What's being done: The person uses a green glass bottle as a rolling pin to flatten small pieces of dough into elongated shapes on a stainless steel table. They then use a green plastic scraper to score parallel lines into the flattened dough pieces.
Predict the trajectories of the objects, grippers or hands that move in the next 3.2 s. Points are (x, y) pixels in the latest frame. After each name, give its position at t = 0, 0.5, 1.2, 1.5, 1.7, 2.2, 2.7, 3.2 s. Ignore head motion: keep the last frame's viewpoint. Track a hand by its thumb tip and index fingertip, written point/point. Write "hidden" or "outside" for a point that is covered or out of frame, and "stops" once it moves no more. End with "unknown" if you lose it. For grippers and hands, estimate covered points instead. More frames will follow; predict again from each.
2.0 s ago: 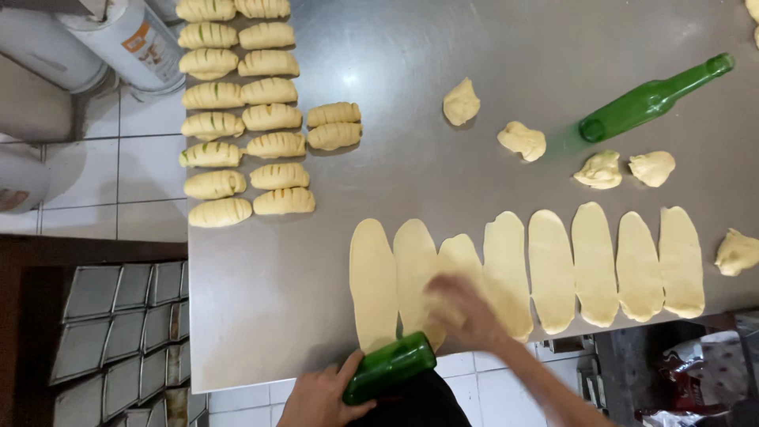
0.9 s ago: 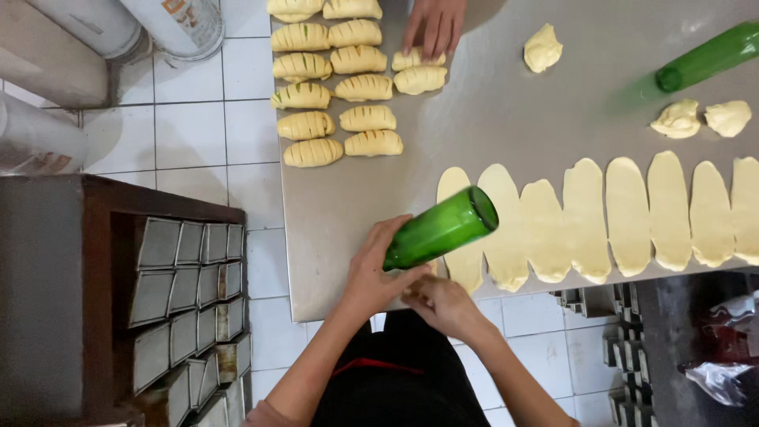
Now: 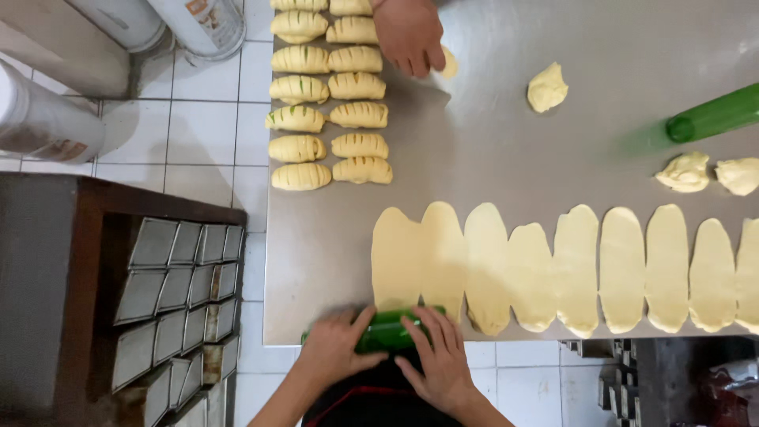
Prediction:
green glass bottle: (382, 331) (355, 321) (311, 306) (331, 322) (326, 230) (327, 345) (348, 418) outside
dough piece: (547, 88) (520, 90) (345, 324) (339, 294) (344, 280) (347, 272) stops
right hand: (402, 351)/(407, 322) (505, 107)/(521, 88) (351, 338)/(361, 322) (365, 360)/(364, 340) (351, 229)/(368, 225) (342, 364)/(359, 331) (403, 334)/(413, 305) (532, 323)/(539, 294)

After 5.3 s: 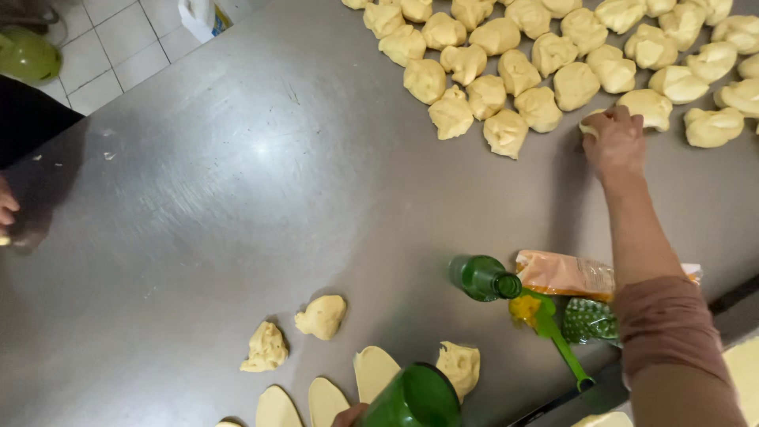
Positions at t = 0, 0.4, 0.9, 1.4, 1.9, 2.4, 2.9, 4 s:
green glass bottle: (409, 401) (419, 398) outside outside outside outside outside outside
dough piece: (321, 317) (321, 317) (321, 317) (321, 317) (321, 317) (283, 243) (271, 201) (271, 201)
dough piece: (459, 366) (459, 366) (459, 366) (459, 366) (459, 366) (459, 366) (448, 367) (164, 411)
dough piece: (595, 123) (660, 140) (506, 135) outside outside stops
dough piece: (644, 108) (696, 131) (535, 117) (256, 280) (150, 331) stops
left hand: (360, 422)/(377, 419) (386, 420)/(396, 412) outside outside outside outside outside outside
right hand: (591, 140)/(585, 125) (726, 133)/(716, 128) (527, 138)/(539, 121) (233, 360)/(189, 249) (203, 385)/(188, 350) (230, 334)/(241, 249) (445, 403)/(450, 354) (168, 418)/(145, 415)

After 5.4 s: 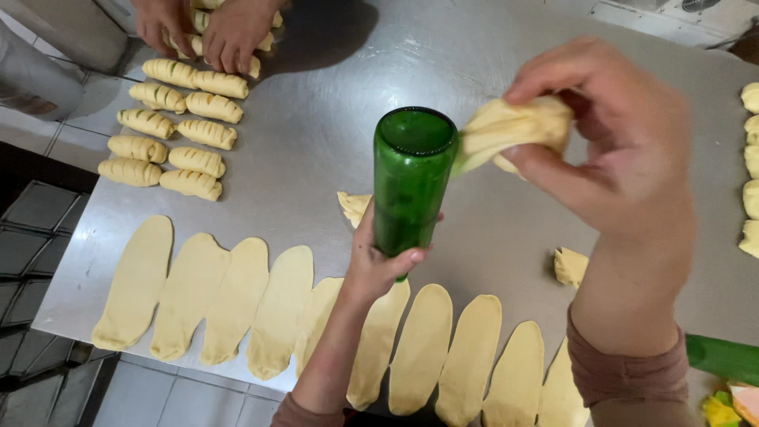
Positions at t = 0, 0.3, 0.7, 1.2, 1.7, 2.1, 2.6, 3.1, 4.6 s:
green glass bottle: (410, 190) (327, 216) (350, 278) (476, 295) (520, 308) (554, 317) (680, 304) (626, 311) (516, 318)
dough piece: (570, 267) (570, 267) (570, 267) (646, 288) (628, 305) (611, 302) (645, 324) (650, 299) (642, 292)
dough piece: (595, 176) (595, 176) (595, 176) (595, 176) (595, 176) (595, 176) (595, 176) (595, 176) (614, 247)
dough piece: (512, 130) (707, 48) (357, 139) stops
left hand: (422, 261)/(404, 203) (360, 268)/(340, 228) (371, 335)/(359, 296) (486, 355)/(467, 304) (532, 364)/(509, 312) (567, 376)/(547, 324) (683, 357)/(648, 294) (635, 341)/(650, 308) (514, 362)/(492, 315)
right hand: (519, 143)/(535, 96) (670, 75)/(756, 54) (485, 232)/(496, 201) (651, 302)/(673, 280) (681, 340)/(695, 325) (595, 326)/(614, 300) (637, 358)/(650, 320) (640, 338)/(657, 315) (601, 268)/(621, 239)

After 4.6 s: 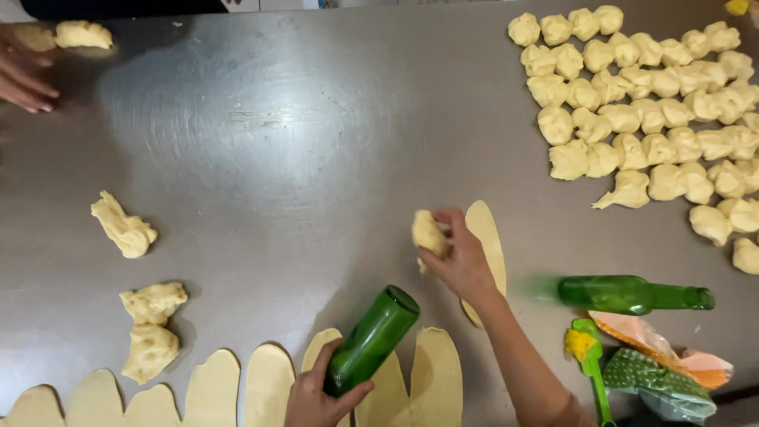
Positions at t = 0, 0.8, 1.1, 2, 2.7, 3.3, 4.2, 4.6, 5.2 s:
green glass bottle: (369, 342) (423, 259) (422, 182) outside (300, 352) (380, 288) (309, 395) outside (300, 299)
dough piece: (428, 235) (439, 287) (433, 255) (443, 251) stops
dough piece: (153, 301) (153, 301) (153, 301) (147, 301) (385, 281) (391, 275) stops
dough piece: (149, 352) (149, 352) (149, 352) (149, 352) (149, 352) (149, 352) (149, 352) (152, 361) (272, 309)
left hand: (374, 393)/(346, 349) (433, 268)/(428, 236) (438, 177)/(414, 185) outside (295, 415)/(275, 354) (394, 313)/(389, 274) outside/(284, 394) outside (290, 356)/(274, 294)
right hand: (420, 262)/(427, 226) (435, 256)/(444, 234) (442, 162)/(450, 172) (190, 307)/(158, 311) (384, 309)/(385, 276) (407, 300)/(410, 277) (323, 320)/(325, 290) (155, 384)/(148, 331) (344, 318)/(353, 312)

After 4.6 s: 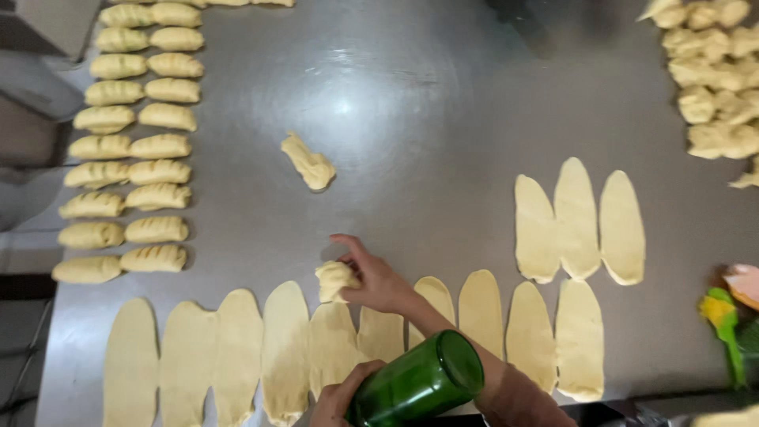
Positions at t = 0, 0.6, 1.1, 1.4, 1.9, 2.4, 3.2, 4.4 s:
green glass bottle: (415, 382) (500, 229) (480, 168) (478, 219) (374, 341) (340, 342) (434, 232) (439, 214)
dough piece: (336, 281) (426, 249) (491, 226) (491, 217) stops
dough piece: (308, 163) (308, 163) (308, 163) (308, 163) (308, 163) (403, 191) (451, 215) (453, 219)
left hand: (386, 416)/(390, 374) (495, 276)/(470, 224) (496, 161)/(467, 162) (500, 225)/(477, 207) (380, 369)/(358, 335) (322, 372)/(320, 341) (444, 255)/(438, 222) (442, 233)/(430, 202)
right hand: (346, 299)/(339, 253) (498, 263)/(502, 260) (497, 131)/(507, 143) (499, 209)/(509, 208) (342, 214)/(348, 165) (397, 215)/(403, 192) (457, 240)/(460, 220) (464, 214)/(469, 198)

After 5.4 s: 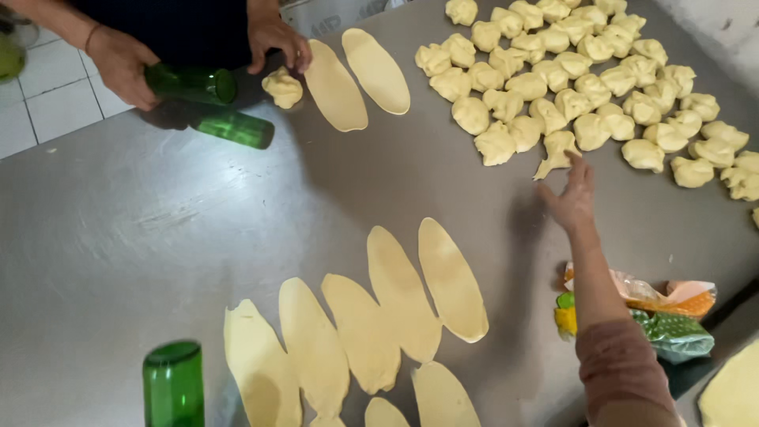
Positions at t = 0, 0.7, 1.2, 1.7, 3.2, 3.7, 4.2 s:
green glass bottle: hidden hidden outside (176, 422) hidden hidden outside
dough piece: (557, 152) (446, 256) (194, 413) (186, 404) (206, 379) stops
dough piece: (495, 144) (495, 144) (495, 144) (495, 144) (489, 135) (463, 195) outside
right hand: (535, 193)/(564, 160) (496, 279)/(475, 231) outside/(201, 411) outside/(197, 402) (472, 156)/(491, 124) (465, 197)/(463, 188) outside

